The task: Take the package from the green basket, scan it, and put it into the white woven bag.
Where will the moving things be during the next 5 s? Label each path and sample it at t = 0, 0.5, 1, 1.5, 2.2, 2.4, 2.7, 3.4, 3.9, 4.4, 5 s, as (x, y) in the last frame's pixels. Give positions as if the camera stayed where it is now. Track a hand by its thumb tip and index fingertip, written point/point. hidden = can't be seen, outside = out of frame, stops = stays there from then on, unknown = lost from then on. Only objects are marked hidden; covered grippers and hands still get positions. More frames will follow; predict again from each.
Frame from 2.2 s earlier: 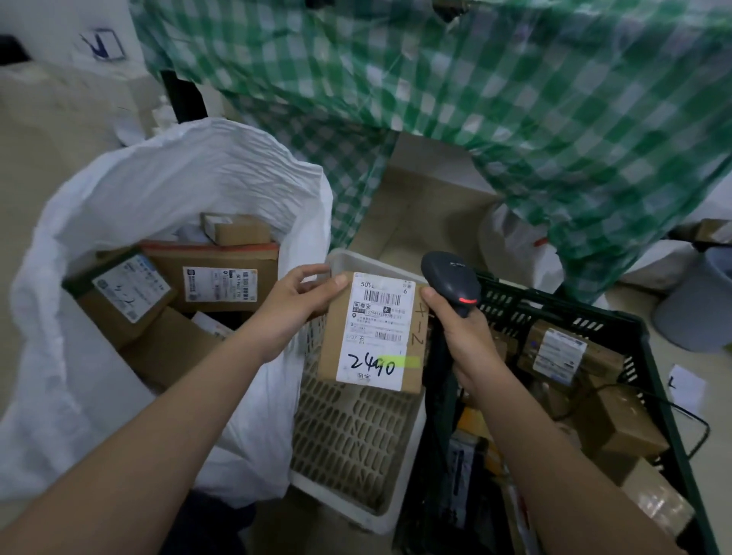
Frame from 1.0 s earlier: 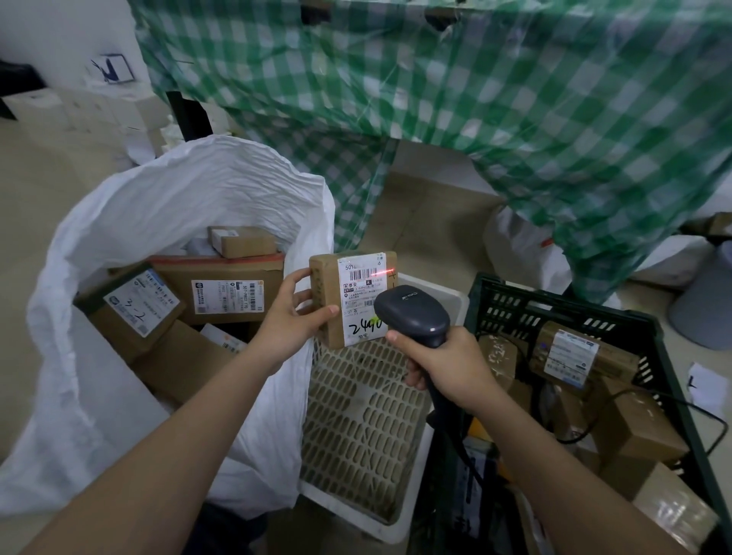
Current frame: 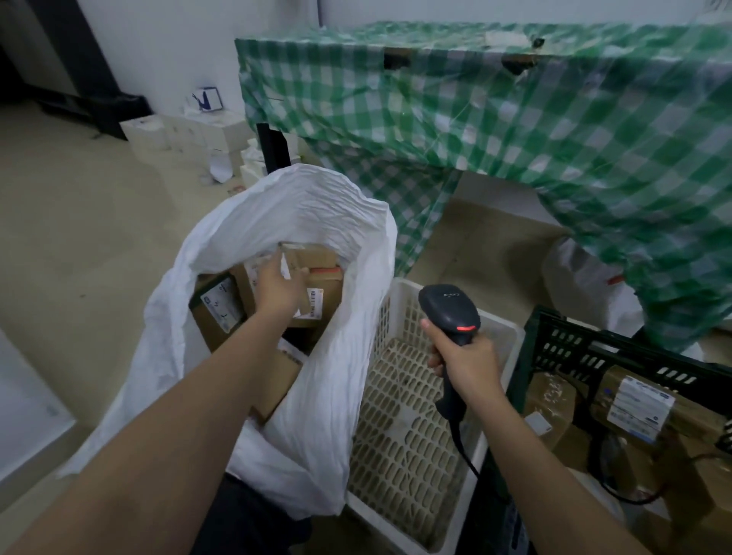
black handheld barcode scanner: (451, 317) (573, 371) (655, 423) outside outside outside outside (712, 368) (528, 327) (473, 318) (480, 355)
cardboard box labeled 2490: (263, 284) (307, 329) stops
taped cardboard box labeled 7936: outside outside outside outside outside outside outside outside (446, 336) (422, 313) (418, 399)
left hand: (302, 267)/(283, 249) (464, 340)/(461, 326) (570, 483)/(565, 460) outside/(652, 531) outside outside outside (564, 512)/(537, 435) (413, 336)/(383, 322) (408, 332)/(390, 301) (403, 356)/(391, 319)
right hand: (425, 322)/(432, 342) (542, 370)/(547, 387) (623, 419)/(631, 447) outside outside outside outside (651, 372)/(658, 362) (498, 338)/(504, 330) (442, 336)/(456, 322) (464, 386)/(468, 363)

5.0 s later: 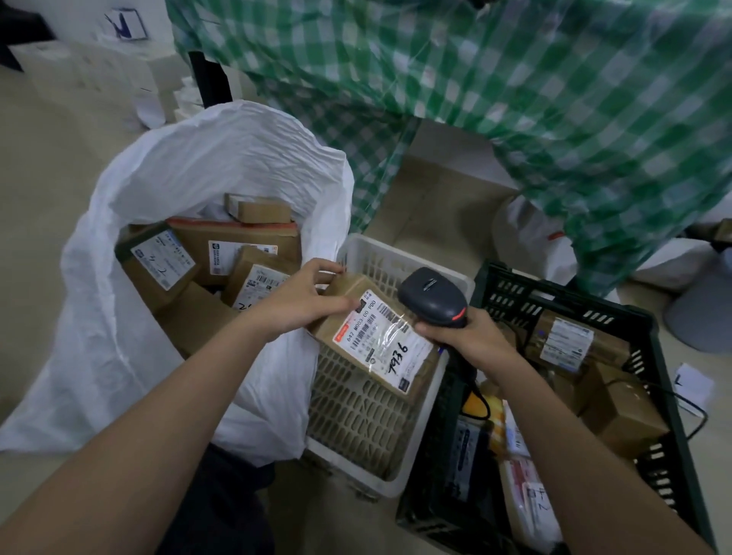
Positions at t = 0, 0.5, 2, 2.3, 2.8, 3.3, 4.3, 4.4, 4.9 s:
black handheld barcode scanner: (435, 301) (447, 309) (447, 313) (443, 315) (446, 313) (421, 269) (469, 296) (510, 321) (612, 391)
taped cardboard box labeled 7936: (375, 338) (402, 396) (373, 296) (374, 294) (374, 295) (319, 245) (206, 217) stops
left hand: (360, 303)/(348, 269) (408, 346)/(407, 302) (354, 262)/(345, 250) (358, 263)/(350, 251) (358, 264)/(350, 249) (294, 225)/(270, 199) (347, 232)/(331, 209) (392, 259)/(377, 237) (527, 428)/(515, 412)
right hand: (419, 331)/(423, 310) (429, 352)/(425, 319) (423, 333)/(433, 336) (419, 332)/(429, 340) (423, 332)/(434, 338) (390, 278)/(403, 287) (441, 313)/(452, 316) (480, 340)/(491, 331) (579, 407)/(598, 393)

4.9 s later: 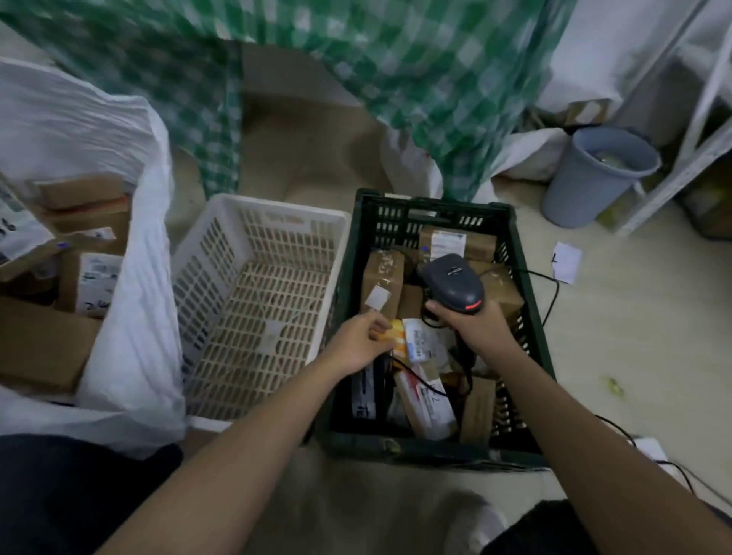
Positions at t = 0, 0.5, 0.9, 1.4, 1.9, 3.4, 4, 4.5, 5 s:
black handheld barcode scanner: (453, 286) (488, 258) (434, 311) (437, 287) (455, 251) (264, 240) (250, 251) (253, 243) (200, 244)
cardboard box with red-white tape labeled 4-2: (426, 402) (426, 402) (426, 402) (433, 407) (415, 331) (192, 238) (190, 235) (145, 229) (32, 256)
left hand: (398, 341)/(389, 329) (419, 369)/(411, 352) (417, 395)/(415, 368) (406, 395)/(445, 362) (398, 359)/(398, 296) (160, 245)/(134, 222) (160, 242)/(127, 214) (106, 239)/(74, 221) (14, 268)/outside
right hand: (430, 308)/(443, 291) (475, 280)/(484, 263) (431, 337)/(441, 320) (430, 307)/(440, 298) (443, 266)/(451, 268) (254, 268)/(275, 282) (247, 278)/(259, 294) (250, 272)/(259, 282) (194, 272)/(216, 286)

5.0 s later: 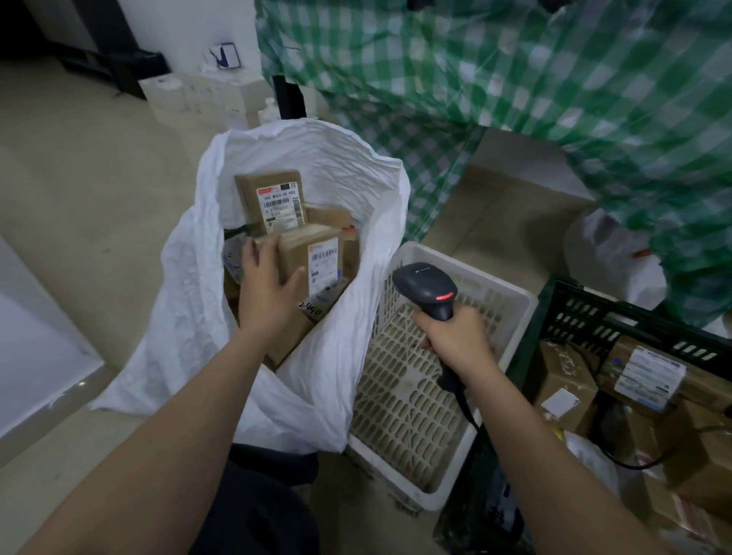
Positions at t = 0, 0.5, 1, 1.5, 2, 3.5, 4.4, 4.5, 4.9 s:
black handheld barcode scanner: (427, 291) (415, 297) (555, 324) (658, 398) (655, 371) (588, 305) (500, 318) (496, 326) (501, 342)
cardboard box with red-white tape labeled 4-2: (309, 262) (314, 292) stops
cardboard box labeled 3-1: (564, 389) (564, 389) (564, 389) (564, 389) (568, 380) (492, 295) (431, 336) (426, 331) (410, 321)
left hand: (299, 268)/(280, 239) (304, 296)/(304, 264) (418, 324)/(403, 289) (555, 397)/(544, 371) (595, 396)/(562, 363) (461, 307)/(439, 269) (413, 343)/(396, 317) (412, 340)/(397, 315) (403, 330)/(390, 304)
right hand: (415, 313)/(424, 330) (407, 322)/(419, 336) (526, 350)/(536, 360) (636, 422)/(653, 428) (636, 383)/(645, 394) (536, 322)/(547, 318) (472, 346)/(484, 337) (475, 350)/(485, 345) (487, 369)/(491, 381)

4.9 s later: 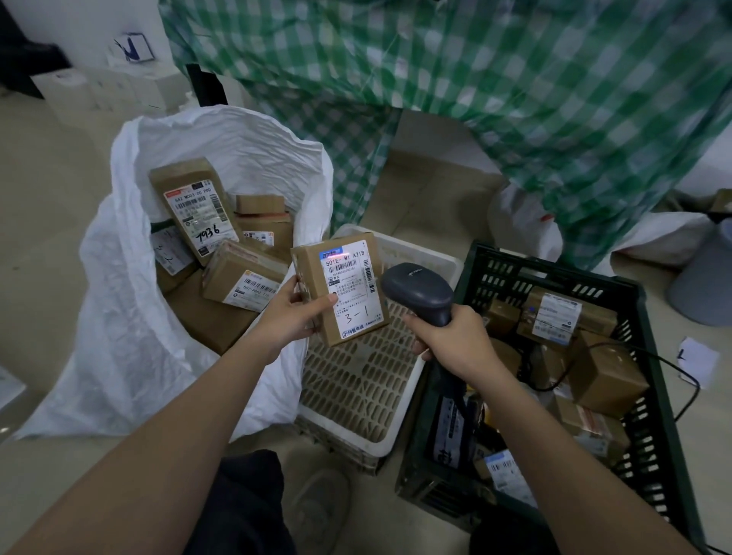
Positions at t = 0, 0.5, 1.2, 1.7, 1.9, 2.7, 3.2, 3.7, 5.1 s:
black handheld barcode scanner: (419, 293) (407, 298) (380, 235) (367, 218) (371, 218) (389, 209) (474, 241) (523, 264) (564, 349)
cardboard box labeled 3-1: (342, 288) (338, 287) (282, 185) (258, 198) (248, 194) (240, 196) (291, 213) (297, 219) (297, 219)
black box with white label 5-1: (453, 434) (453, 434) (453, 434) (453, 434) (453, 434) (453, 434) (453, 434) (453, 434) (481, 417)
left hand: (334, 296)/(321, 275) (330, 294)/(314, 271) (282, 170)/(240, 150) (260, 196)/(254, 185) (270, 212)/(247, 173) (271, 227)/(273, 227) (330, 232)/(327, 215) (386, 250)/(383, 232) (504, 416)/(481, 377)
right hand: (408, 317)/(414, 328) (407, 327)/(414, 343) (368, 256)/(372, 269) (355, 236)/(363, 248) (358, 236)/(364, 245) (376, 228)/(384, 238) (457, 262)/(463, 268) (501, 281)/(509, 289) (545, 368)/(552, 372)

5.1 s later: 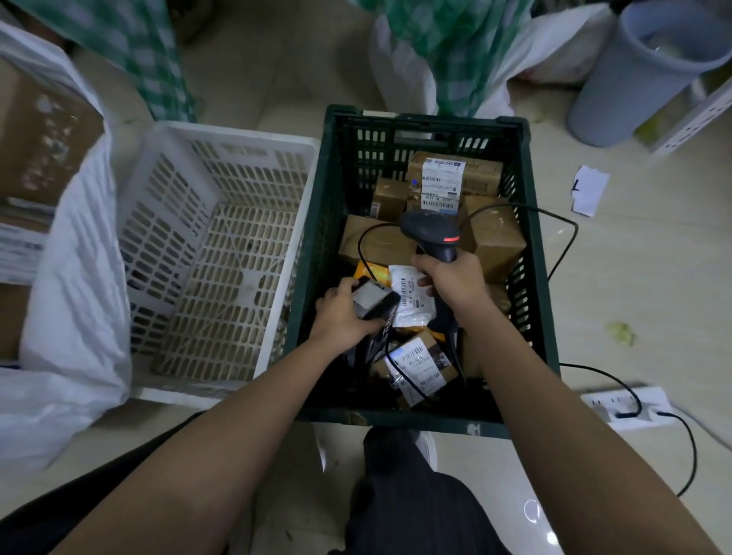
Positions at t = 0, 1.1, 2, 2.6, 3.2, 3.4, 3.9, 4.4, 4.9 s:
black handheld barcode scanner: (431, 233) (351, 191) (267, 184) (292, 208) (270, 191) (264, 189) (229, 234) (220, 235) (147, 203)
black box with white label 5-1: (372, 320) (248, 236) (113, 289) (151, 266) (118, 244) (125, 237) (60, 216) (54, 215) outside
left hand: (384, 321)/(358, 283) (244, 216)/(239, 196) (120, 265)/(118, 228) (169, 268)/(142, 216) (126, 219)/(114, 231) (152, 247)/(122, 224) (97, 238)/(30, 205) (87, 235)/(19, 201) outside
right hand: (413, 260)/(420, 264) (325, 203)/(335, 215) (237, 221)/(251, 211) (245, 239)/(270, 235) (238, 233)/(250, 233) (232, 232)/(249, 227) (220, 271)/(239, 272) (218, 272)/(243, 278) (135, 246)/(152, 257)

